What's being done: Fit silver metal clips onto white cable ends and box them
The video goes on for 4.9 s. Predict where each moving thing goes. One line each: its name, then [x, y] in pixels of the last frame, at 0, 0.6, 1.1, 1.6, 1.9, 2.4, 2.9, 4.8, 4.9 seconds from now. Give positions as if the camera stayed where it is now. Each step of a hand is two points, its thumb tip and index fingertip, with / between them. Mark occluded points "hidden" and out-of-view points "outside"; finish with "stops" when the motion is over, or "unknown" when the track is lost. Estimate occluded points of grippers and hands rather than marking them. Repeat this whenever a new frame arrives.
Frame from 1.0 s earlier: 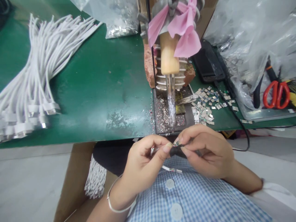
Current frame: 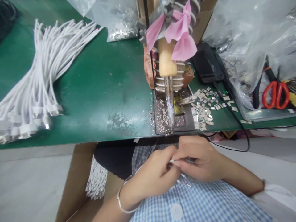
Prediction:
white cable with metal tip: [178, 177] [133, 157] outside hidden hidden hidden hidden hidden hidden
white cable: [173, 162] [160, 167] [145, 189] [141, 196] [161, 177] [174, 171] [179, 164] [165, 157] [165, 157]
left hand: [179, 163]/[179, 168] [143, 152]/[155, 152] [9, 210]/[22, 212] unknown
right hand: [177, 159]/[176, 165] [176, 160]/[178, 169] [173, 170]/[177, 179] [170, 174]/[174, 182] [169, 173]/[168, 179] [185, 177]/[183, 173] [185, 172]/[184, 161] outside/[279, 102] outside/[290, 94]

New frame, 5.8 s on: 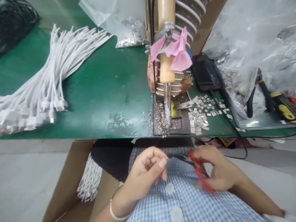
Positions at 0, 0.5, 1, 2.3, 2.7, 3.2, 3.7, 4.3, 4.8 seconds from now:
white cable: [165, 160] [164, 163] [163, 163] [160, 159] [162, 160] [163, 162] [162, 161] [162, 161] [160, 157]
red-handled scissors: [194, 165] [180, 163] [181, 163] [176, 159] [178, 159] [179, 160] [179, 159] [178, 161] [176, 167]
left hand: [166, 160]/[165, 163] [163, 162]/[163, 166] [164, 162]/[163, 166] [159, 158]/[164, 163] [162, 161]/[166, 165] [164, 162]/[166, 167] [164, 161]/[165, 167] [162, 162]/[164, 164] [158, 160]/[162, 158]
right hand: [195, 188]/[197, 167] [180, 159]/[183, 165] [179, 159]/[183, 165] [174, 156]/[178, 162] [180, 157]/[181, 162] [180, 158]/[184, 164] [180, 156]/[182, 163] [176, 156]/[180, 164] [166, 166]/[176, 169]

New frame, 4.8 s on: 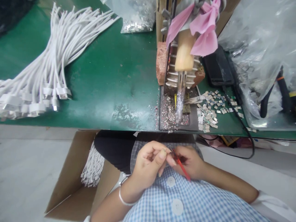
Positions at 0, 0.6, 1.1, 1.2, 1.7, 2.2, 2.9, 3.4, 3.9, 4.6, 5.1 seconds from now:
white cable: [165, 152] [167, 152] [167, 152] [167, 152] [167, 153] [167, 152] [167, 153] [166, 152] [165, 157] [162, 151] [164, 159]
red-handled scissors: [179, 163] [180, 154] [181, 153] [181, 153] [181, 154] [182, 154] [182, 153] [183, 164] [182, 167] [180, 167] [185, 168]
left hand: [163, 155]/[168, 153] [165, 151]/[170, 157] [165, 151]/[170, 157] [165, 151]/[170, 157] [165, 151]/[169, 157] [165, 150]/[169, 158] [166, 152]/[171, 158] [165, 154]/[168, 159] [166, 159]/[170, 162] [162, 154]/[166, 154] [157, 164]/[167, 163]
right hand: [170, 161]/[180, 165] [178, 153]/[183, 156] [180, 150]/[182, 156] [180, 149]/[182, 156] [175, 155]/[184, 157] [181, 150]/[184, 157] [179, 150]/[182, 157] [172, 166]/[185, 166] [168, 168]/[181, 167] [165, 170]/[176, 167] [177, 168]/[190, 169]

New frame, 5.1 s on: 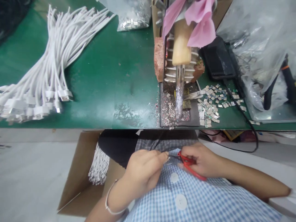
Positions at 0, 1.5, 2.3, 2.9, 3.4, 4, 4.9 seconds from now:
white cable: [166, 155] [170, 162] [165, 150] [167, 150] [173, 149] [169, 153] [173, 162]
red-handled scissors: [187, 163] [196, 171] [183, 164] [236, 129] [292, 92] stops
left hand: [160, 161]/[169, 159] [163, 164]/[174, 163] [166, 153]/[170, 153] [167, 151]/[172, 155] [173, 154]/[175, 143] [171, 153]/[172, 148] [176, 163]/[180, 165]
right hand: [180, 163]/[192, 165] [186, 190]/[196, 179] [168, 167]/[177, 165] unknown

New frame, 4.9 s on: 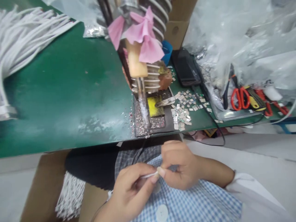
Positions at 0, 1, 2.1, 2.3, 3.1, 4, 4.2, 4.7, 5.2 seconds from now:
white cable: [149, 176] [143, 168] [140, 169] [139, 170] [132, 158] [137, 143] [137, 144] [135, 146] [131, 152]
silver metal connector clip: hidden [191, 110] [156, 155] [157, 155] [152, 143] [149, 135] stops
thin solder wire: hidden hidden hidden hidden [161, 140] [156, 139] stops
left hand: [155, 175]/[157, 177] [149, 165]/[148, 171] [150, 165]/[151, 167] [151, 165]/[150, 170] [148, 149]/[143, 155] [147, 139]/[141, 145] [146, 138]/[141, 144] [147, 141]/[142, 147] [147, 141]/[144, 148]
right hand: [162, 172]/[170, 178] [194, 108]/[193, 110] [158, 155]/[159, 156] [160, 159]/[160, 157] [168, 147]/[165, 149] [164, 145]/[160, 151] stops

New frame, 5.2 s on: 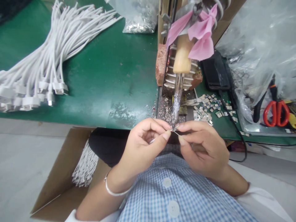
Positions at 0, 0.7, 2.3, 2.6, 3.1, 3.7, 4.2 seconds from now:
white cable: [154, 140] [155, 140] [135, 157] [135, 158] [133, 155] stops
silver metal connector clip: [173, 129] [174, 130] [153, 150] [153, 150] [153, 146] [152, 143] [153, 144]
yellow sponge with metal clamp: [184, 105] [184, 105] hidden [189, 117] [189, 123] [188, 121] [185, 120]
left hand: [170, 134]/[167, 139] [170, 134]/[167, 140] [147, 151]/[143, 159] [148, 153]/[142, 160] [144, 149]/[142, 157] [144, 144]/[142, 154] [143, 147]/[141, 155]

